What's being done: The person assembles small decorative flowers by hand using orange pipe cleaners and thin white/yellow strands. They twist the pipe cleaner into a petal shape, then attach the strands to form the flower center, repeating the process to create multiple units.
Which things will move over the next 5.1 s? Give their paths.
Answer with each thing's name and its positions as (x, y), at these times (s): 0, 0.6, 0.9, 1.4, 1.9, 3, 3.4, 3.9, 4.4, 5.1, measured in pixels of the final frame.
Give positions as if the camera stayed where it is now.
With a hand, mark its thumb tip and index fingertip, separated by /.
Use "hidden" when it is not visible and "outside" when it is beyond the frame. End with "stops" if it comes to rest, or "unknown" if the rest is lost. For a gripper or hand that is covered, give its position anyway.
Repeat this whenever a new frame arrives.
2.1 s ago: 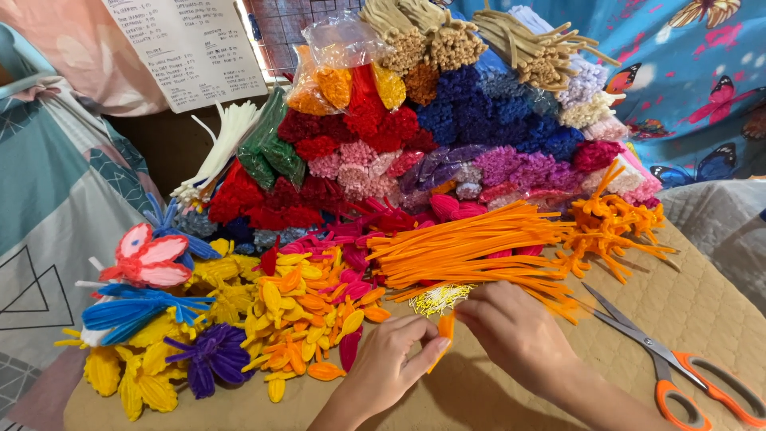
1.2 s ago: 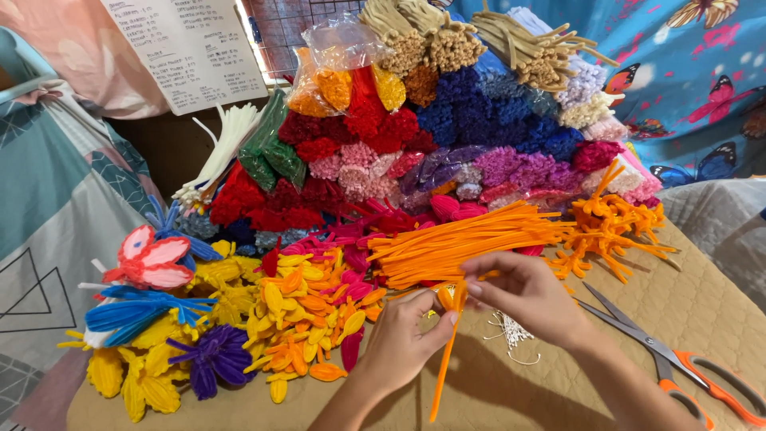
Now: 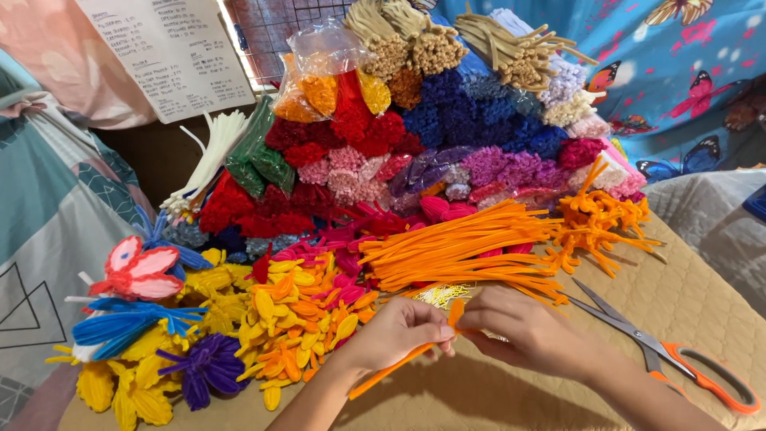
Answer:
orange pipe cleaner: (452, 321) (448, 320) (440, 315) (441, 316) (430, 306) (433, 306) (435, 308) (445, 320) (422, 302) (433, 354)
left hand: (455, 331)/(447, 347) (444, 328)/(442, 328) (443, 326)/(442, 337) (448, 327)/(440, 330) (438, 315)/(437, 322) (438, 314)/(441, 323) (438, 314)/(438, 310) (452, 331)/(446, 341) (429, 308)/(432, 314) (438, 362)/(431, 375)
right hand: (470, 335)/(459, 327) (458, 321)/(458, 339) (453, 330)/(447, 322) (456, 302)/(455, 312) (457, 300)/(452, 297) (447, 317)/(447, 316) (446, 313)/(449, 325) (446, 303)/(453, 311) (441, 323)/(440, 308) (456, 347)/(447, 334)

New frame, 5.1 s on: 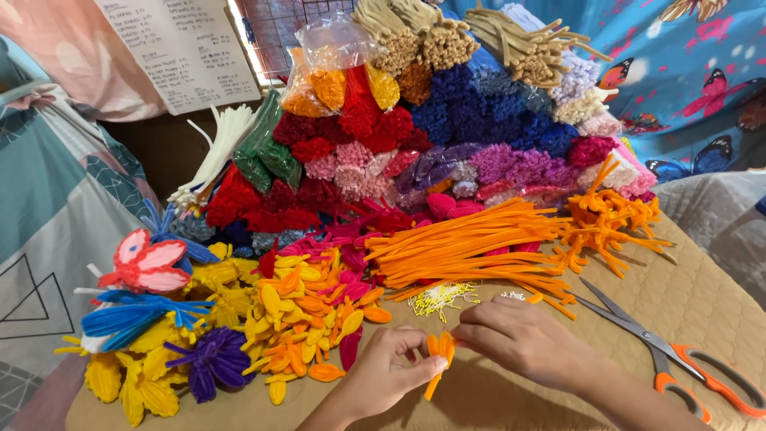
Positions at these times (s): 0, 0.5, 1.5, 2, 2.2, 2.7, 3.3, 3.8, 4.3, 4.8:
orange pipe cleaner: (440, 351) (442, 349) (453, 331) (448, 341) (451, 323) (452, 321) (448, 330) (456, 338) (437, 320) (440, 321)
left hand: (445, 359)/(438, 371) (448, 357)/(441, 371) (459, 343)/(453, 343) (450, 352)/(443, 357) (448, 334)/(437, 345) (455, 336)/(447, 353) (454, 345)/(452, 354) (450, 339)/(447, 329) (447, 328)/(453, 334) (453, 332)/(447, 334)
right hand: (464, 344)/(455, 331) (467, 337)/(456, 323) (466, 322)/(465, 324) (465, 347)/(454, 332) (465, 337)/(464, 329) (462, 342)/(457, 333) (460, 352)/(459, 337) (461, 333)/(460, 343) (455, 336)/(450, 324) (459, 310)/(458, 320)

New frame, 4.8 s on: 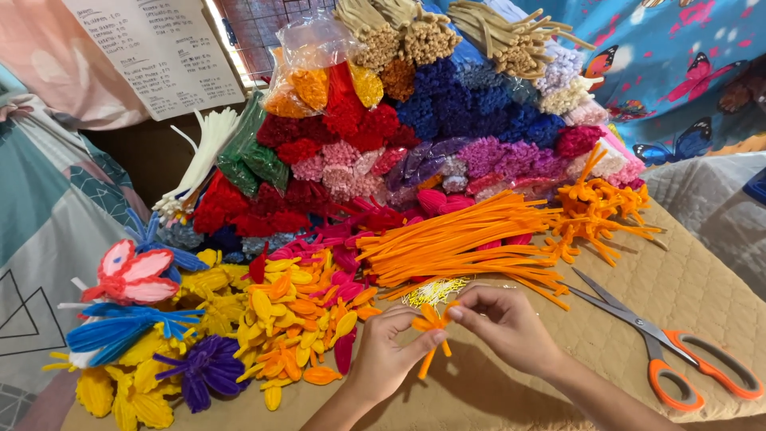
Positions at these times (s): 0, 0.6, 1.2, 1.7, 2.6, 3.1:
orange pipe cleaner: (432, 322) (417, 304) (420, 314) (426, 314) (439, 305) (426, 309)
left hand: (445, 333)/(440, 335) (429, 310)/(433, 325) (425, 317)/(426, 326) (433, 319)/(433, 322) (440, 323)/(440, 322) (446, 313)/(448, 306)
right hand: (450, 310)/(450, 320) (451, 316)/(461, 326) (465, 332)/(475, 332) (444, 325)/(441, 326) (449, 313)/(445, 317) (441, 316)/(435, 321)

